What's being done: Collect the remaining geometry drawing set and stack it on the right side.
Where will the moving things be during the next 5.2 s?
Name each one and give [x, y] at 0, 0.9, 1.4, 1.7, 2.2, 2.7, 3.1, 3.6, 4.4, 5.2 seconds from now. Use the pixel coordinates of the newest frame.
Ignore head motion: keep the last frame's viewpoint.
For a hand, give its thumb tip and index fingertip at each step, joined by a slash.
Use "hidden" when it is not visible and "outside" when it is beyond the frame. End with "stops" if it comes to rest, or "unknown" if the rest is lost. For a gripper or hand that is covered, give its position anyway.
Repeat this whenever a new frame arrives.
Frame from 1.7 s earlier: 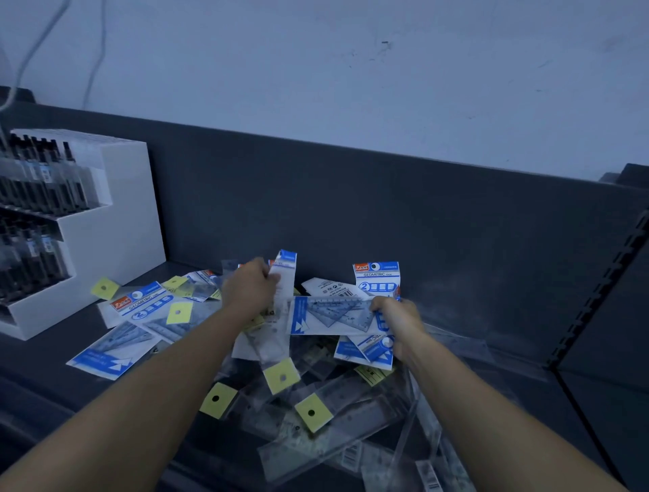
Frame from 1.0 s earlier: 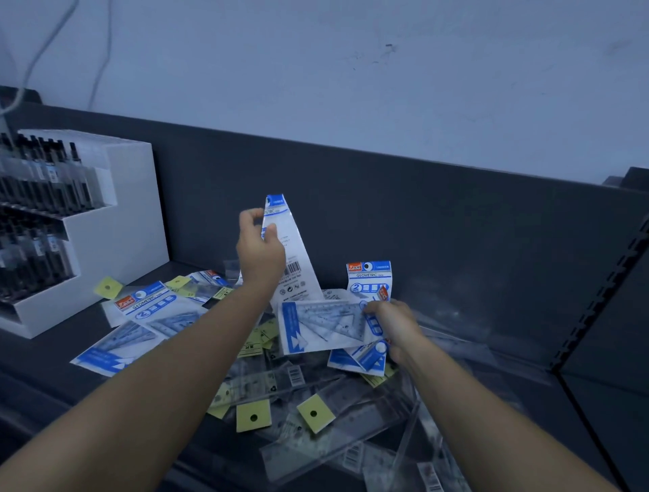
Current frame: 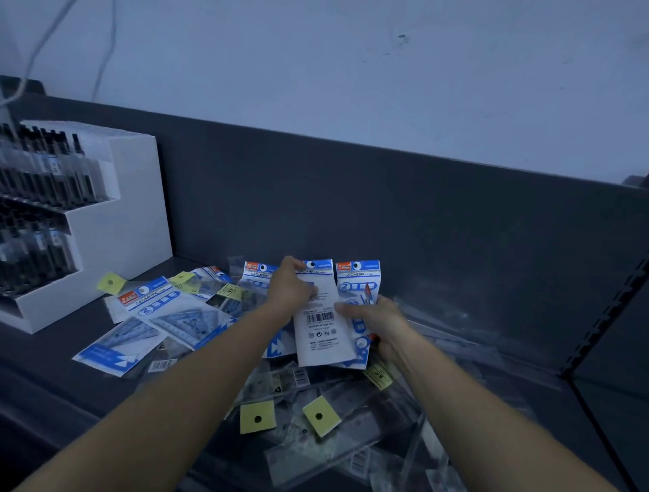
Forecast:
bunch of blue and white geometry set packs: [357, 309] [345, 313] [346, 315] [353, 315] [363, 301] [368, 278] [349, 280] [308, 301] [300, 299] [310, 294]
blue and white geometry set pack: [320, 314] [320, 307] [331, 301] [339, 306] [353, 293] [357, 269] [342, 256] [312, 272] [314, 270] hidden
blue and white geometry set pack: hidden [279, 295] [277, 249] [273, 227] [262, 280] [256, 249] [314, 291] [286, 309] [290, 305] [307, 299]
blue and white geometry set pack: [210, 281] [210, 281] [210, 281] [210, 281] [210, 281] [210, 281] [210, 281] [210, 281] [207, 274] [265, 284]
left hand: [315, 287]/[303, 268] [271, 275]/[265, 282] [264, 212]/[264, 218] [260, 180]/[261, 190] [276, 219]/[259, 234] [243, 194]/[247, 217] [272, 249]/[278, 247] [240, 258]/[243, 246] [214, 278]/[200, 272] [275, 257]/[262, 253]
right hand: [334, 309]/[340, 303] [336, 313]/[336, 303] [345, 316]/[345, 304] [356, 317]/[355, 305] [368, 302]/[371, 287] [371, 284]/[379, 262] [347, 294]/[352, 279] [299, 309]/[304, 295] [300, 306]/[303, 296] [308, 296]/[307, 291]

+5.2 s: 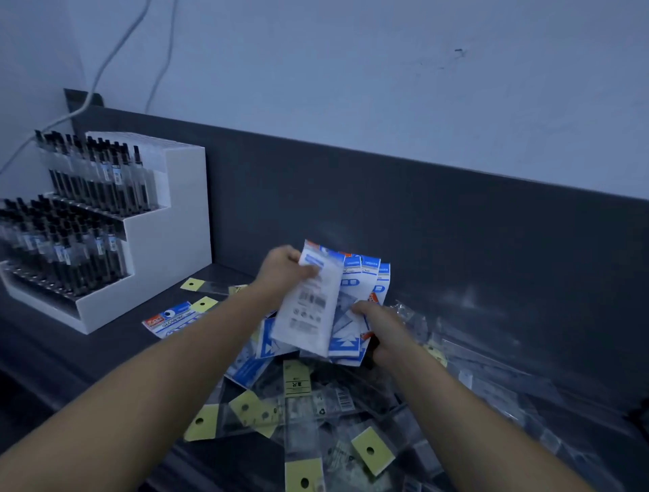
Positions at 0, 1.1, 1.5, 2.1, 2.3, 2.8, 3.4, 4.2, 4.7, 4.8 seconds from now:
bunch of blue and white geometry set packs: [350, 309] [338, 317] [339, 318] [333, 322] [334, 323] [343, 322] [351, 321] [380, 330] [391, 314] [397, 312]
blue and white geometry set pack: [310, 299] [310, 328] [311, 329] [294, 360] [296, 361] [302, 361] [309, 364] [349, 381] [366, 360] [372, 360]
blue and white geometry set pack: [238, 360] [236, 320] [251, 251] [332, 324] [334, 326] [345, 327] [353, 326] [386, 337] [403, 321] [408, 321]
blue and white geometry set pack: [178, 366] [178, 366] [178, 366] [178, 366] [227, 359] [225, 340] [242, 263] [325, 360] [346, 332] [350, 330]
left hand: [316, 270]/[304, 266] [248, 299]/[238, 298] [249, 222]/[246, 227] [296, 294]/[285, 293] [232, 356]/[235, 320] [246, 315]/[229, 294] [220, 230]/[228, 231] [363, 336]/[336, 304] [371, 309]/[349, 272] [375, 311]/[355, 279]
right hand: [348, 312]/[347, 306] [339, 324]/[345, 314] [338, 324]/[346, 313] [330, 321]/[337, 310] [331, 323]/[338, 313] [341, 321]/[350, 313] [350, 321]/[357, 313] [382, 327]/[380, 312] [402, 313]/[401, 295] [405, 312]/[403, 298]

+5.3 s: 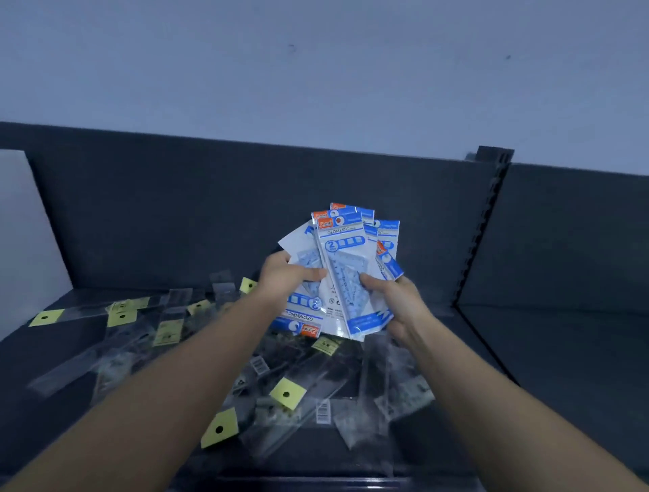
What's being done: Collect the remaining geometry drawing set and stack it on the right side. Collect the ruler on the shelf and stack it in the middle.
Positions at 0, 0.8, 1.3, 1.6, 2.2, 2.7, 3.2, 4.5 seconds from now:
bunch of blue and white geometry set packs: [342, 272] outside outside outside outside outside outside hidden
blue and white geometry set pack: [351, 274] outside outside outside outside outside outside hidden
blue and white geometry set pack: [302, 289] [619, 365] outside outside outside outside outside hidden
left hand: [325, 275]/[313, 265] [635, 349]/[606, 330] outside outside outside outside outside outside
right hand: [354, 280]/[359, 273] outside outside outside outside outside outside outside

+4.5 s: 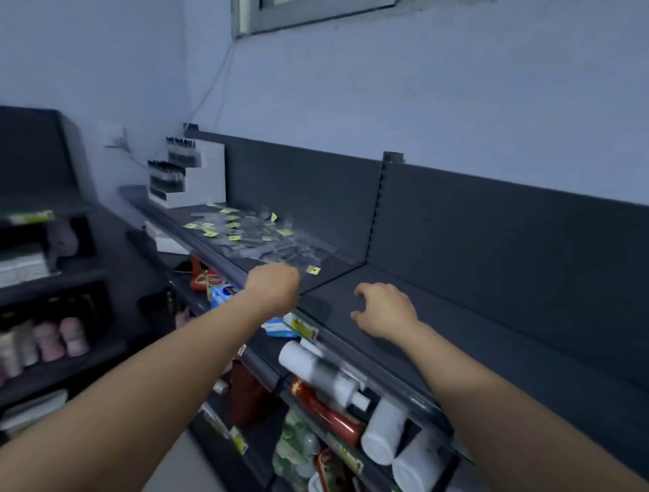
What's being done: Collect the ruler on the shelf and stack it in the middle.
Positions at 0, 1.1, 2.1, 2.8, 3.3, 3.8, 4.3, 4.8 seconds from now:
bunch of clear sleeved rulers: hidden [268, 246] [280, 224] [293, 220] [298, 217] [288, 221] [290, 217] [292, 219]
clear sleeved ruler: hidden hidden [307, 243] [311, 225] [305, 218] hidden hidden hidden
clear sleeved ruler: hidden hidden hidden hidden hidden [306, 242] [311, 234] [309, 217]
left hand: [291, 287]/[288, 284] [252, 248]/[256, 244] [277, 231]/[272, 230] [295, 226]/[295, 223] [298, 226]/[302, 224] [284, 226]/[285, 224] [286, 224]/[289, 222] [292, 225]/[295, 218]
right hand: [352, 309]/[355, 292] [271, 256]/[296, 253] [307, 242]/[308, 239] [306, 220]/[307, 220] [303, 220]/[298, 218] [305, 244]/[316, 243] [309, 238]/[312, 240] [304, 224]/[302, 223]

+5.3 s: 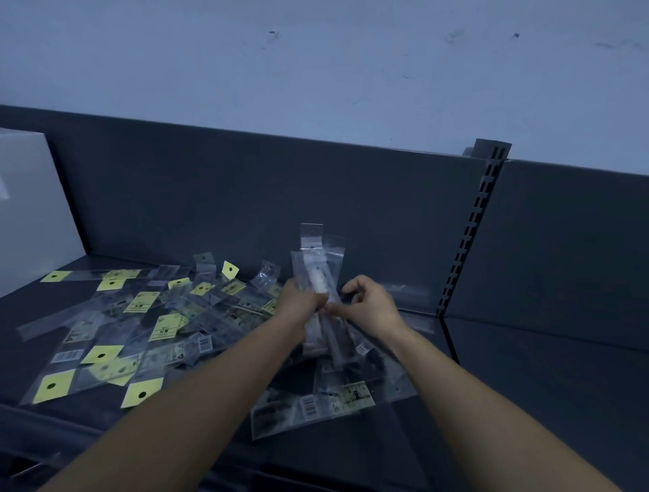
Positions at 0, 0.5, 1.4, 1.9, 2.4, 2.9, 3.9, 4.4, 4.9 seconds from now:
bunch of clear sleeved rulers: [320, 296] [303, 299] [369, 295] [378, 303] [380, 306] [378, 305] [376, 291] [360, 279] [354, 296]
clear sleeved ruler: [327, 299] [308, 306] hidden hidden hidden hidden hidden hidden hidden
clear sleeved ruler: hidden hidden hidden [326, 281] [331, 327] [332, 326] [326, 233] [310, 207] [341, 303]
clear sleeved ruler with yellow tag: hidden hidden hidden hidden hidden hidden hidden [292, 296] [261, 358]
left hand: [327, 301]/[319, 286] [304, 301]/[296, 278] [307, 288]/[318, 269] [321, 284]/[316, 284] [312, 314]/[335, 311] [317, 321]/[324, 317] [326, 233]/[312, 243] [328, 222]/[322, 232] [329, 286]/[324, 290]
right hand: [326, 302]/[345, 297] [370, 338]/[385, 332] [359, 309]/[360, 297] [370, 315]/[373, 303] [373, 320]/[375, 307] [371, 319]/[373, 306] [365, 301]/[372, 289] [349, 287]/[351, 275] [347, 303]/[344, 289]

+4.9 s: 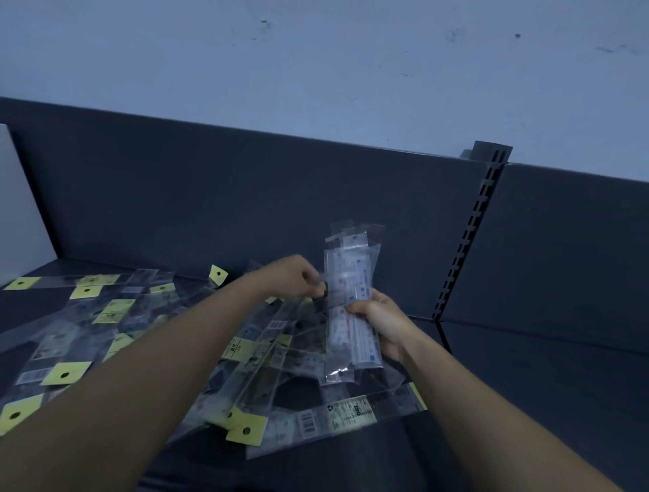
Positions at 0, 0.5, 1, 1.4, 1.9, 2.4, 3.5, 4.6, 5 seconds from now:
bunch of clear sleeved rulers: [351, 302] [359, 292] [358, 288] [360, 309] [374, 318] [404, 339] [422, 334] [421, 325] [410, 317]
clear sleeved ruler: hidden [317, 246] [327, 273] [338, 313] [358, 322] hidden hidden hidden hidden
clear sleeved ruler with barcode: hidden hidden [338, 397] [322, 435] [322, 438] [339, 316] [394, 296] hidden hidden
clear sleeved ruler: hidden hidden hidden hidden hidden hidden hidden [342, 309] [363, 323]
left hand: [325, 292]/[320, 296] [323, 242]/[314, 256] [351, 258]/[345, 260] [368, 276]/[346, 277] [296, 417]/[307, 383] [318, 325]/[314, 326] [403, 317]/[387, 300] [357, 262]/[360, 275] [379, 274]/[389, 289]
right hand: [344, 310]/[340, 295] [351, 299]/[351, 284] [356, 283]/[340, 285] [334, 315]/[337, 301] [357, 328]/[367, 305] [385, 348]/[391, 325] [404, 345]/[409, 320] [399, 322]/[412, 310] [394, 314]/[401, 301]

